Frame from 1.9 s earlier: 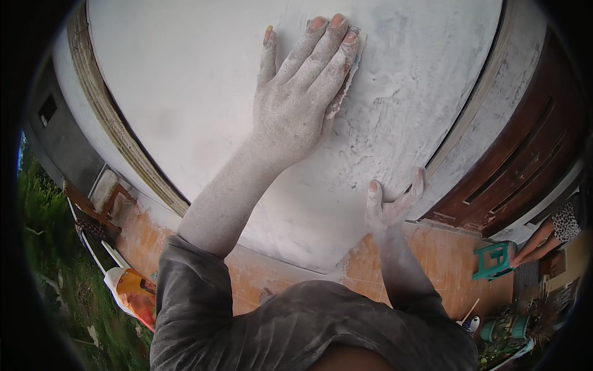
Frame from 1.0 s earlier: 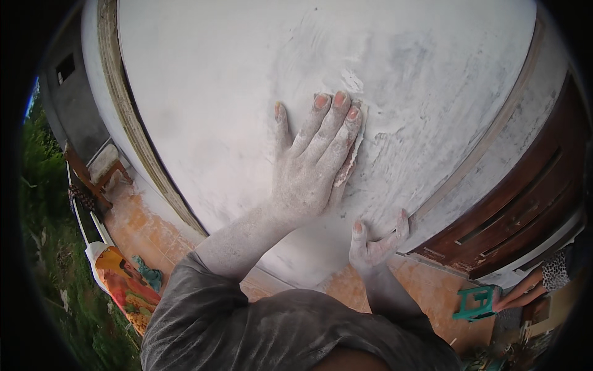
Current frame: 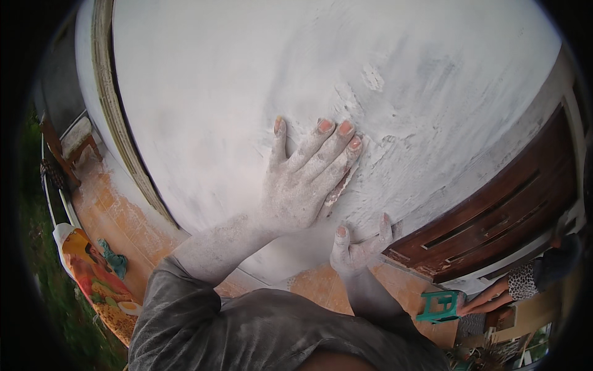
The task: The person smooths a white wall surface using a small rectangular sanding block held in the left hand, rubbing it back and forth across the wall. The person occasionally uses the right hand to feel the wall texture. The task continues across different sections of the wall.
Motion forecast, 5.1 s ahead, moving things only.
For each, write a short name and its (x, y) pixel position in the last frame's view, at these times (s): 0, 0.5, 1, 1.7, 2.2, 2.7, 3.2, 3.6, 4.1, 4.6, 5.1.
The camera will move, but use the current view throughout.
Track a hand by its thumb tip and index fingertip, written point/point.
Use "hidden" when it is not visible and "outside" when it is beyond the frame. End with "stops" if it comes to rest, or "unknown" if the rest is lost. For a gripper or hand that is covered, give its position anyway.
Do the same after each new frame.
small rectangular sanding block: (337, 167) (316, 202) (306, 187) (304, 116) (308, 102) (294, 115) (271, 141) (305, 98) (281, 125) (257, 138) (259, 126)
left hand: (348, 176)/(364, 132) (325, 209)/(337, 178) (305, 194)/(314, 159) (286, 156)/(287, 114) (291, 134)/(298, 91) (289, 130)/(304, 77) (281, 144)/(292, 95) (292, 119)/(306, 74) (287, 130)/(304, 89) (277, 132)/(293, 88) (275, 123)/(288, 81)
right hand: (337, 231)/(382, 212) (353, 242)/(386, 209) (359, 243)/(386, 209) (358, 241)/(385, 209) (354, 241)/(381, 211) (358, 237)/(385, 213) (359, 223)/(395, 217) (368, 202)/(425, 210) (366, 197)/(420, 207) (363, 199)/(416, 210) (364, 200)/(416, 209)

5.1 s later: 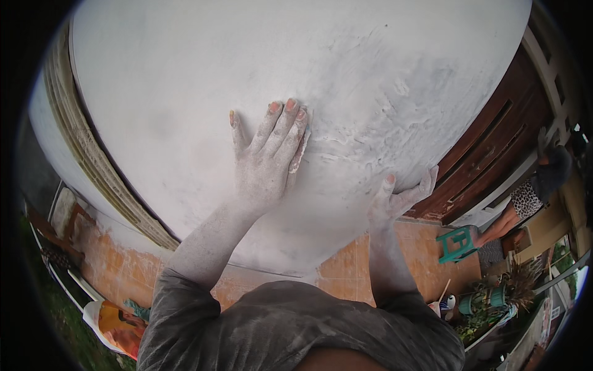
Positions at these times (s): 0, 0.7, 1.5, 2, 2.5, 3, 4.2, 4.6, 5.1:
small rectangular sanding block: (294, 138) (344, 60) (321, 147) (340, 149) (351, 162) (337, 202) (353, 152) (342, 145) (332, 139)
left hand: (306, 131)/(310, 92) (328, 101)/(334, 57) (311, 177)/(316, 145) (319, 190)/(321, 162) (333, 193)/(340, 164) (334, 207)/(338, 181) (352, 185)/(345, 156) (338, 190)/(332, 165) (325, 178)/(323, 146)

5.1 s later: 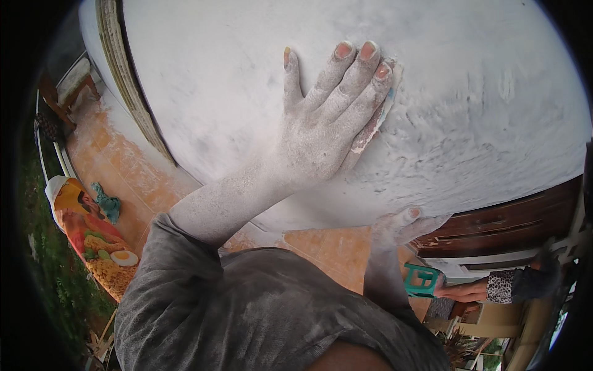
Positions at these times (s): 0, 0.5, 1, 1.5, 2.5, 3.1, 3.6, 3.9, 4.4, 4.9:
small rectangular sanding block: (371, 104) (361, 128) (344, 173) (331, 201) (407, 128) (471, 6) (447, 24) outside (426, 22) hidden
left hand: (338, 145)/(356, 104) (348, 153)/(366, 113) (349, 176)/(370, 142) (338, 190)/(355, 162) (394, 143)/(439, 102) (427, 51)/(456, 12) (412, 53)/(457, 35) unknown
right hand: (414, 208)/(454, 204) (415, 208)/(453, 199) (411, 204)/(449, 199) (408, 200)/(449, 209) (401, 198)/(442, 195) (412, 204)/(442, 203) (414, 206)/(445, 213) (359, 179)/(425, 203) (319, 155)/(380, 157) (310, 168)/(360, 160)

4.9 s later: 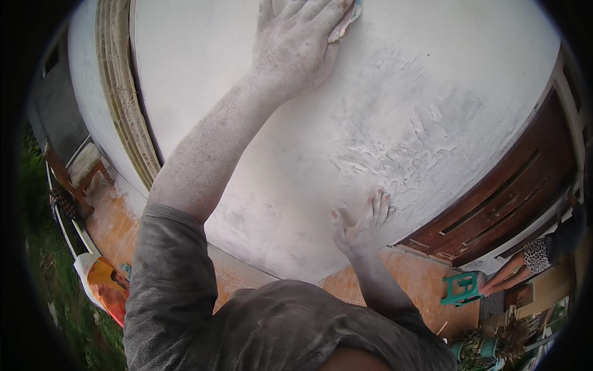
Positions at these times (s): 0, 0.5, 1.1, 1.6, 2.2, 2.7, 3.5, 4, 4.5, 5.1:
small rectangular sanding block: (343, 15) (307, 7) (325, 14) (290, 18) (251, 27) (190, 107) (184, 291) (245, 242) (216, 208) (211, 214)
left hand: (346, 37)/(359, 3) (326, 20)/outside (314, 27)/outside (287, 1)/outside (249, 35)/outside (192, 118)/(188, 95) (180, 290)/(179, 292) (238, 242)/(241, 239) (215, 208)/(214, 198) (137, 103)/(134, 95)
right hand: (336, 213)/(370, 195) (341, 225)/(382, 205) (345, 229)/(384, 208) (340, 223)/(379, 203) (333, 210)/(373, 193) (336, 196)/(377, 189) (338, 197)/(374, 192) (338, 203)/(370, 197) (220, 209)/(225, 198) (219, 219)/(222, 204)

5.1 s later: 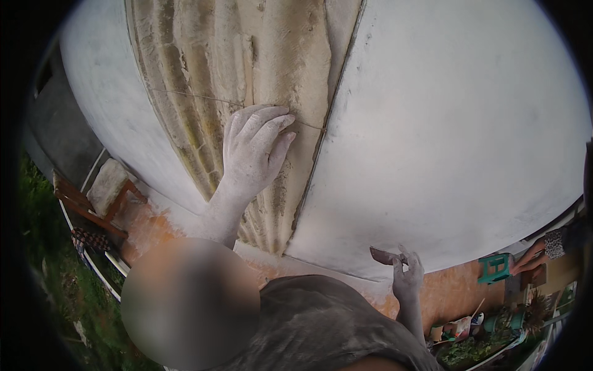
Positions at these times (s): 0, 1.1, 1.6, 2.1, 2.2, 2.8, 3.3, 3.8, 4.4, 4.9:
small rectangular sanding block: (385, 257) (382, 251) (399, 247) (400, 226) (395, 225) (421, 231) (424, 231) (426, 231) (495, 241) (496, 219)
left hand: (290, 136)/(291, 124) (322, 89)/(300, 23) (330, 129)/(295, 78) (316, 162)/(309, 127) (317, 159)/(309, 126) (309, 155)/(266, 120) (275, 160)/(238, 137) (279, 164)/(243, 137) (297, 164)/(250, 133) (285, 156)/(241, 133)
right hand: (396, 260)/(400, 246) (393, 254)/(398, 240) (410, 250)/(412, 243) (415, 234)/(422, 225) (410, 234)/(418, 224) (425, 239)/(434, 237) (428, 238)/(438, 239) (430, 237)/(440, 238) (486, 245)/(506, 237) (482, 221)/(500, 215)

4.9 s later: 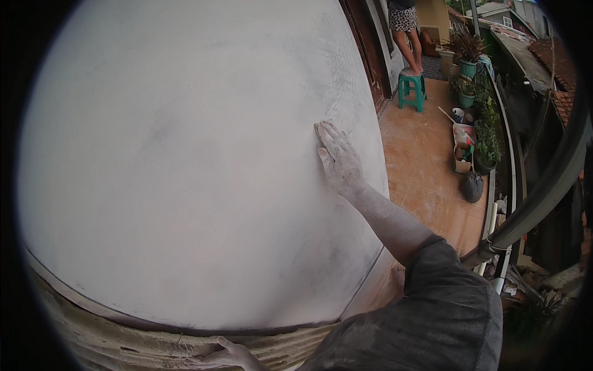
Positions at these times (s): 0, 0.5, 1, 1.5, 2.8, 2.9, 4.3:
small rectangular sanding block: (326, 136) (315, 32) (277, 48) (265, 82) (310, 164) (312, 167) hidden
left hand: (215, 336)/(191, 358) (215, 334)/(192, 354) (241, 331)/(201, 341) (261, 256)/(231, 239) (256, 266)/(236, 246) (257, 266)/(236, 246) (252, 268)/(237, 250)
right hand: (324, 157)/(321, 131) (311, 60)/(312, 36) (281, 97)/(279, 64) (275, 129)/(267, 96) (283, 205)/(292, 146) (284, 206)/(292, 146) (261, 112)/(282, 55)

